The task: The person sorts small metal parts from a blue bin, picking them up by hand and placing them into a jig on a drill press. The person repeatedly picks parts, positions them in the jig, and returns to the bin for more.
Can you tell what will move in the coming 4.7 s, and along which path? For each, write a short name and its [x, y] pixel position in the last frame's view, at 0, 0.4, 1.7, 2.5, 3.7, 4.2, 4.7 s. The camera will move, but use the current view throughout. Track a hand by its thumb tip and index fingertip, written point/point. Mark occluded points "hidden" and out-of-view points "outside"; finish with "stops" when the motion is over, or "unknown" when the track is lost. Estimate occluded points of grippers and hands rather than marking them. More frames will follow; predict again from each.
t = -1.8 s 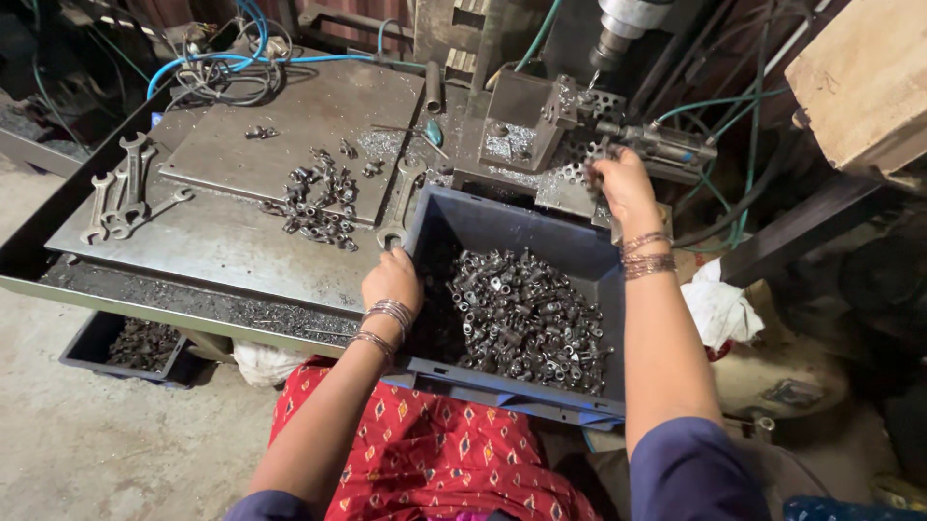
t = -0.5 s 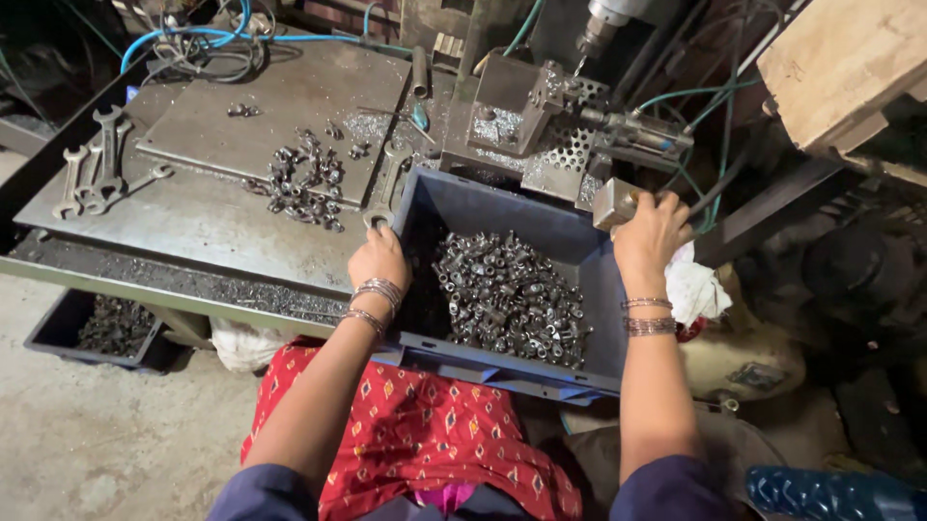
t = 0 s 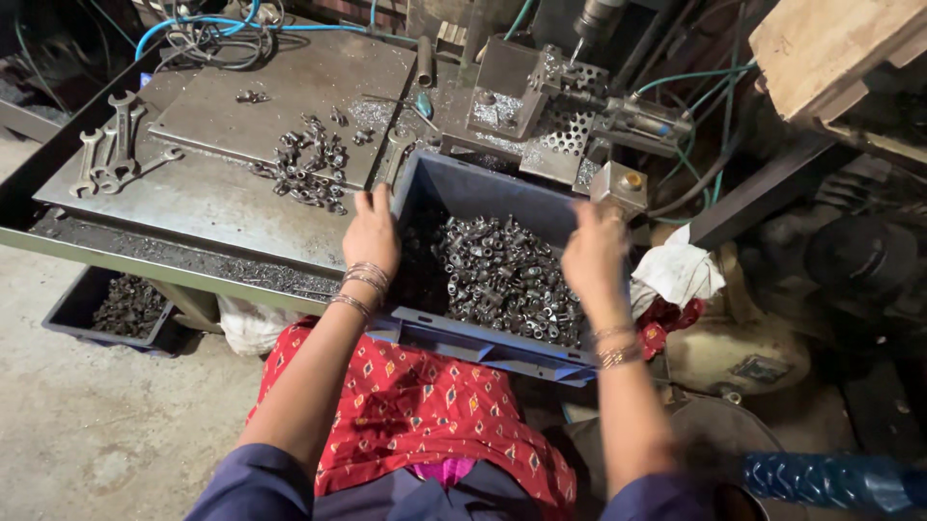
small metal part: hidden [477, 252] [511, 279] [516, 279] [513, 278] [515, 279] [570, 155]
left hand: [388, 219]/[382, 188] [454, 230]/[444, 196] [419, 250]/[391, 206] [413, 257]/[385, 207] stops
right hand: [582, 234]/[578, 207] [477, 271]/[475, 249] [522, 264]/[510, 271] [529, 270]/[513, 268] [522, 270]/[509, 267] [524, 271]/[512, 268] [583, 126]/[571, 138]

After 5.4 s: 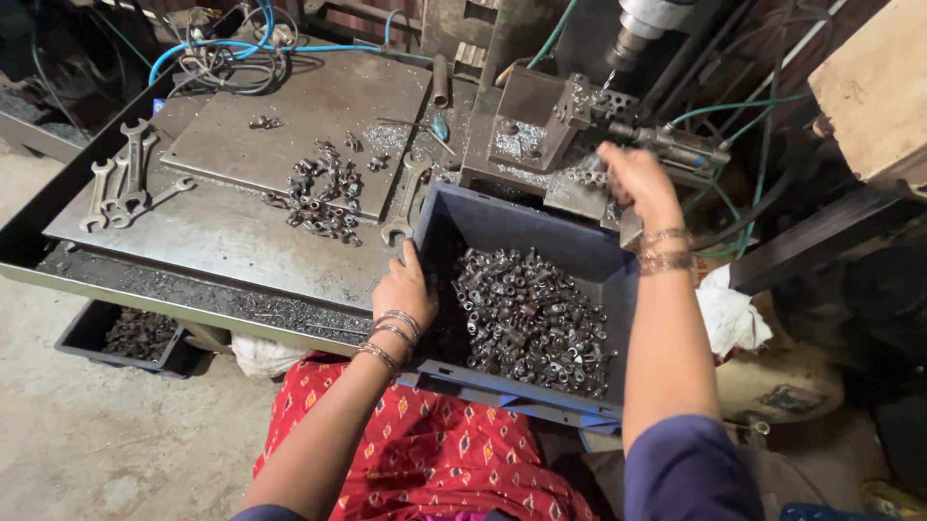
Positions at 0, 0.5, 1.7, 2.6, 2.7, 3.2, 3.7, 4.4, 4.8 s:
small metal part: [608, 162] [614, 132] hidden hidden hidden hidden hidden hidden hidden
handful of small metal parts: [322, 211] [322, 211] [322, 211] [322, 211] [322, 211] [321, 193] [334, 220] [326, 253] [302, 217]
left hand: [431, 281]/[401, 238] [433, 283]/[401, 240] [434, 274]/[404, 233] [367, 272]/[356, 261] [362, 272]/[347, 258] [374, 211]/[350, 172] [381, 236]/[361, 204] [364, 255]/[349, 247] [249, 190]/[279, 183]
right hand: [609, 135]/[605, 162] [613, 113]/[626, 114] [676, 230]/[667, 212] [564, 338]/[559, 318] [562, 343]/[558, 324] [562, 366]/[559, 350] [566, 365]/[565, 351] [560, 341]/[560, 331] [560, 342]/[561, 334]

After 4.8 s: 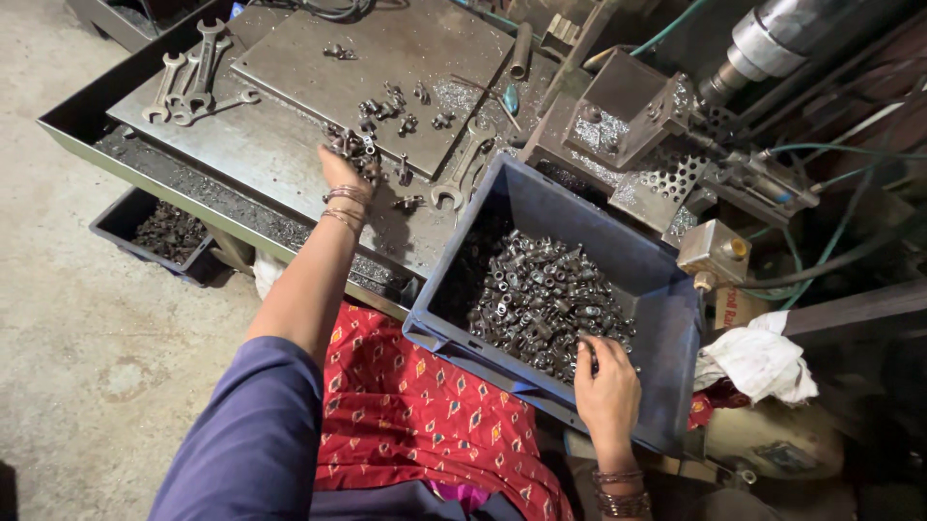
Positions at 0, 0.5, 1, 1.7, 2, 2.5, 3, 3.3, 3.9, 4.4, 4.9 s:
handful of small metal parts: [358, 159] [369, 150] [485, 215] [506, 275] [505, 285] [507, 293] [513, 311] [515, 318] stops
small metal part: hidden hidden hidden hidden [529, 293] [544, 294] [585, 272] [662, 177] [657, 191] [687, 147] hidden
left hand: [311, 120]/[341, 120] [354, 114]/[346, 114] [491, 210]/[497, 191] [511, 297]/[514, 257] [513, 300]/[512, 272] [523, 303]/[522, 288] [526, 319]/[521, 299] [518, 330]/[516, 304] stops
right hand: [584, 344]/[586, 337] [581, 339]/[584, 332] [579, 330]/[580, 325] [521, 297]/[519, 284] [528, 301]/[530, 293] [555, 298]/[548, 286] [603, 262]/[595, 261] [685, 138]/[673, 148] [662, 170]/[659, 183] [699, 116]/[702, 122] [717, 180]/[726, 169]

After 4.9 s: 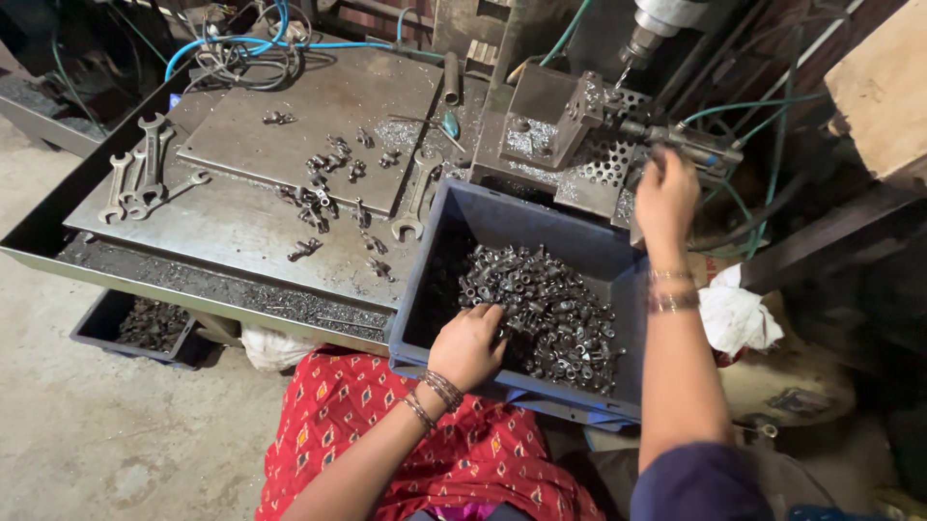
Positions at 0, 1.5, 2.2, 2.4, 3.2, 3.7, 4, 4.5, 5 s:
handful of small metal parts: [495, 330] [486, 312] [481, 308] [485, 306] [488, 318] stops
small metal part: hidden [501, 312] [500, 305] [518, 300] [540, 305] [537, 311] [535, 310] stops
left hand: [505, 340]/[497, 319] [497, 328]/[494, 296] [492, 318]/[494, 294] [492, 318]/[497, 294] [488, 322]/[490, 306] stops
right hand: [652, 160]/[657, 147] [503, 315]/[496, 312] [513, 303]/[505, 300] [521, 299]/[514, 294] [556, 291]/[547, 291] [547, 294]/[530, 296] [544, 293]/[528, 296] stops

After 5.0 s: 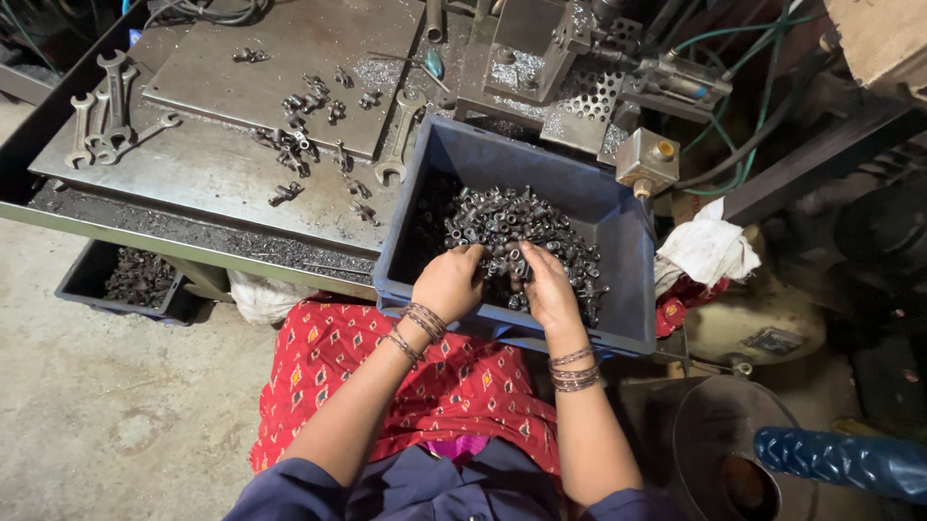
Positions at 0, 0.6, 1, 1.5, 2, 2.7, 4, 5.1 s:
small metal part: [519, 262] [553, 188] [589, 79] [628, 67] [623, 67] [609, 66] hidden hidden
left hand: [481, 274]/[479, 256] [481, 277]/[480, 257] [481, 283]/[481, 259] [482, 280]/[483, 261] [483, 277]/[482, 262] [484, 277]/[482, 260] [483, 259]/[473, 202] [497, 251]/[480, 252]
right hand: [526, 246]/[513, 247] [562, 163]/[551, 164] [606, 34]/[588, 52] [635, 41]/[626, 63] [613, 64]/[625, 51] [611, 72]/[612, 62] [487, 251]/[481, 257] [495, 262]/[490, 233]

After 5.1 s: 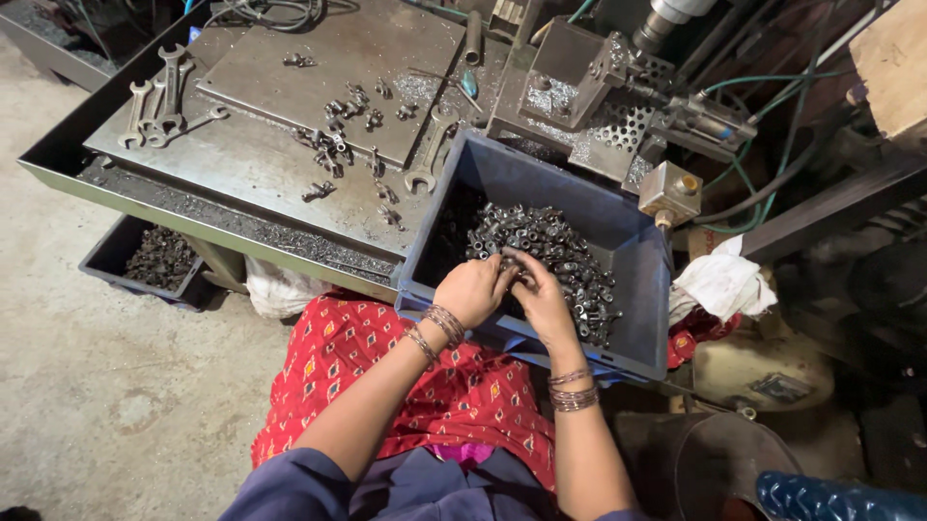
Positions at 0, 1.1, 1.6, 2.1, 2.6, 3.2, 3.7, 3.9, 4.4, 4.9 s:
handful of small metal parts: [494, 275] [496, 279] [496, 279] [495, 279] [495, 280] [496, 282] [490, 292] stops
small metal part: [514, 269] [517, 281] [515, 283] [515, 282] [513, 282] [578, 212] [622, 107] [644, 109] [636, 121] [633, 99]
left hand: [514, 271]/[497, 270] [508, 277]/[493, 275] [507, 279]/[492, 277] [506, 279]/[491, 278] [505, 279]/[491, 278] [511, 280]/[494, 278] [505, 289]/[488, 289] [508, 289]/[491, 288] stops
right hand: [510, 282]/[508, 253] [505, 292]/[507, 269] [504, 293]/[505, 272] [504, 294]/[507, 271] [503, 293]/[506, 272] [572, 205]/[573, 205] [633, 77]/[621, 93] [646, 96]/[631, 115] [636, 122]/[637, 111] [642, 84]/[624, 93]

